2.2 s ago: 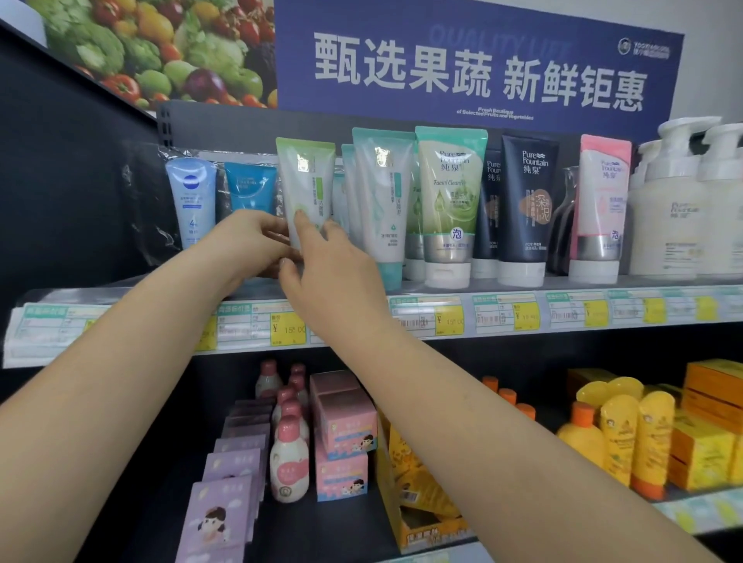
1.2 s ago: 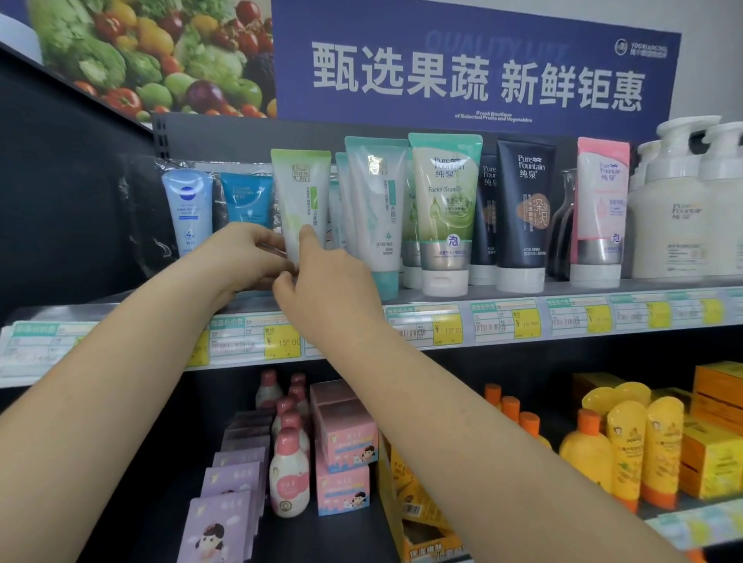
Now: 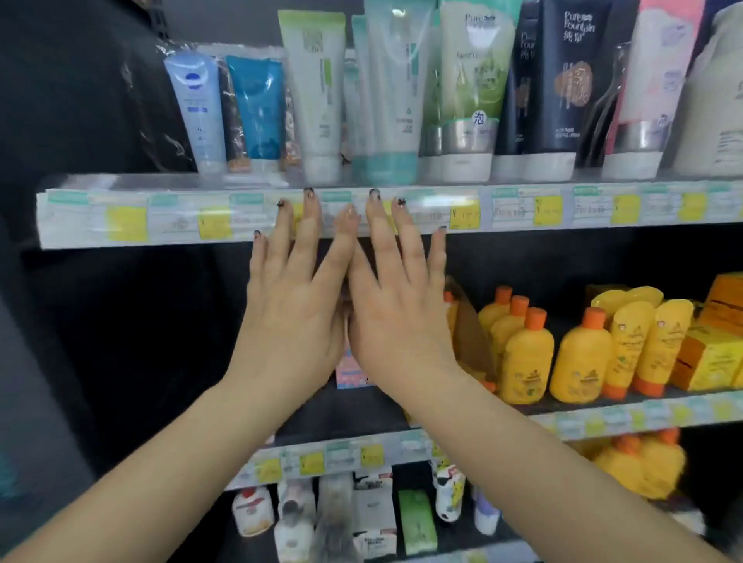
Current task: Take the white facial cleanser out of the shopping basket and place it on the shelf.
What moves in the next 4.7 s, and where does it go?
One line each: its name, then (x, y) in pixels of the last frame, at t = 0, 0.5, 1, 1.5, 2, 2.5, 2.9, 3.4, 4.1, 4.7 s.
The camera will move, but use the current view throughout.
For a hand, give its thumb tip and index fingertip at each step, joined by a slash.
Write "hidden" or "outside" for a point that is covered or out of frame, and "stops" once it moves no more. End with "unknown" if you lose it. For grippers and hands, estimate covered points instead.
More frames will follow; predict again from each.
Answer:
white cleanser tube with light green top: hidden outside outside outside outside outside outside outside (460, 446) (365, 123)
left hand: (335, 285)/(343, 207) outside/(402, 508) outside outside unknown
right hand: (351, 280)/(352, 212) outside/(419, 512) outside outside outside outside outside outside (442, 545)/(447, 490) (347, 238)/(363, 213)

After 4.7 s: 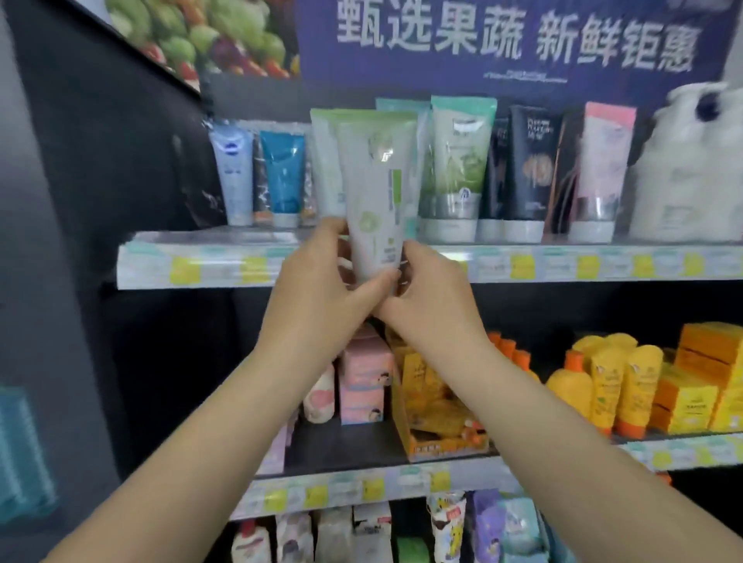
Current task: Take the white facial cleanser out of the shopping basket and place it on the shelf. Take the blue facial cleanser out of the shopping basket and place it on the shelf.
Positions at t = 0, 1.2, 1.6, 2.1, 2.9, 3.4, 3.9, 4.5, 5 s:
white cleanser tube with light green top: (375, 195) (341, 167) (343, 167) (342, 168) (343, 186) stops
left hand: (396, 272)/(372, 231) (352, 199)/(335, 184) (346, 203)/(339, 180) (345, 204)/(346, 184) (338, 192)/(312, 141) (380, 386)/(378, 327) outside/(385, 537) outside outside
right hand: (360, 284)/(372, 264) (337, 225)/(355, 168) (338, 230)/(356, 178) (343, 226)/(358, 180) (346, 228)/(360, 174) (396, 383)/(386, 334) outside/(438, 529) outside outside

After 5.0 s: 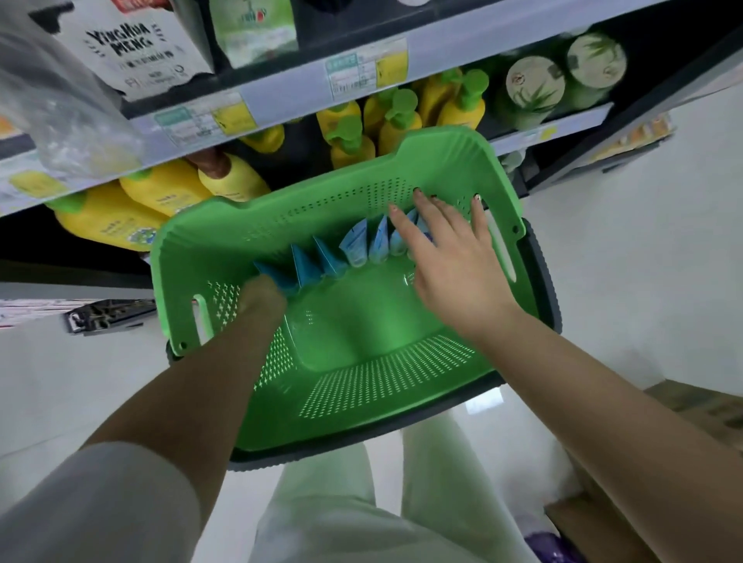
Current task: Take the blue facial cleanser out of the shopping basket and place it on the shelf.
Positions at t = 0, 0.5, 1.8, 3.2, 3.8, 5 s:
blue cleanser tube with white cap: (277, 280) (277, 301) hidden hidden hidden hidden
left hand: (279, 288)/(275, 289) (270, 307)/(264, 309) unknown

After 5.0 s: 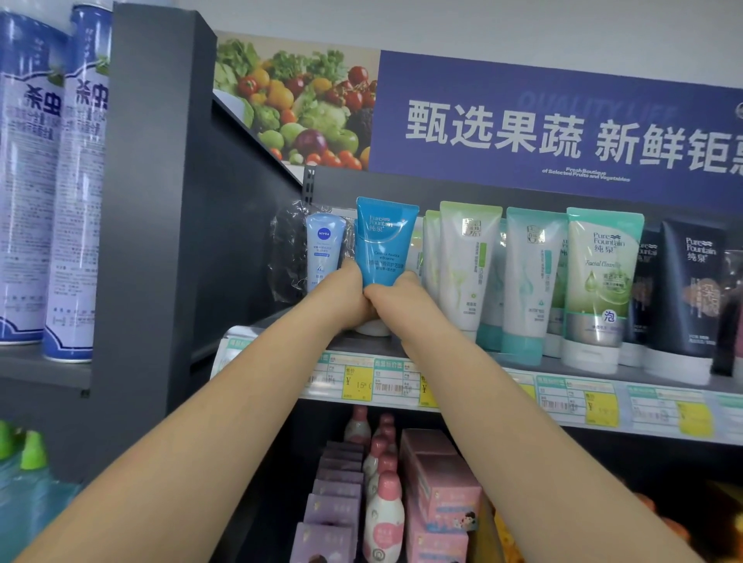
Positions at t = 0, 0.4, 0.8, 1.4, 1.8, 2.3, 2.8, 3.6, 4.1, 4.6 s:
left hand: (367, 293)/(344, 267) (369, 296)/(347, 269) (365, 279)/(357, 277) (385, 245)/(355, 176) (437, 399)/(419, 303) outside outside outside outside outside
right hand: (367, 292)/(383, 277) (366, 291)/(383, 275) (367, 284)/(387, 261) (381, 261)/(413, 205) (425, 394)/(457, 303) outside outside outside outside outside

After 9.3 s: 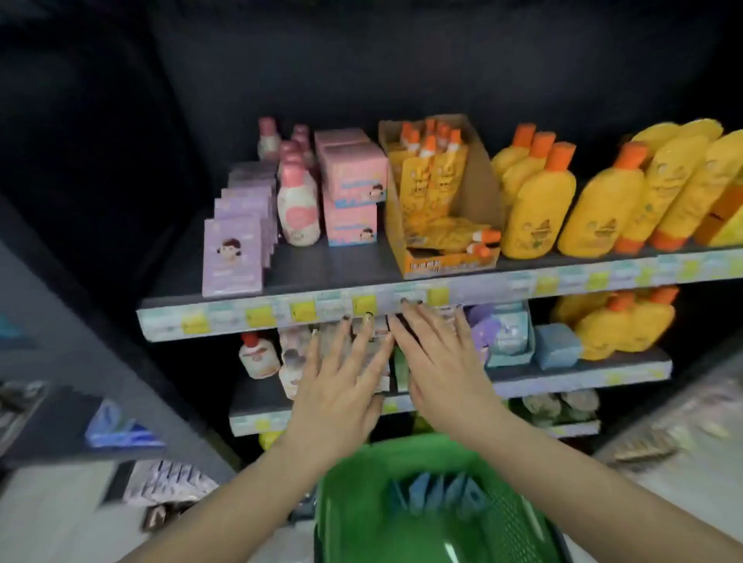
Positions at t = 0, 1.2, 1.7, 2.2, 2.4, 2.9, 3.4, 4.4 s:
blue cleanser tube with white cap: (398, 497) (398, 497) (406, 503) (404, 511) (411, 514) (446, 453) (471, 318) hidden
left hand: (375, 400)/(383, 335) (373, 534)/(395, 511) (401, 498)/(408, 494) (398, 504)/(398, 502) (402, 503)/(405, 499) (411, 431)/(429, 423) (497, 273)/(484, 244) outside
right hand: (413, 370)/(397, 313) (471, 532)/(452, 478) (479, 537)/(460, 487) (471, 519)/(455, 471) (474, 518)/(457, 471) (450, 493)/(454, 437) (449, 382)/(459, 344) outside

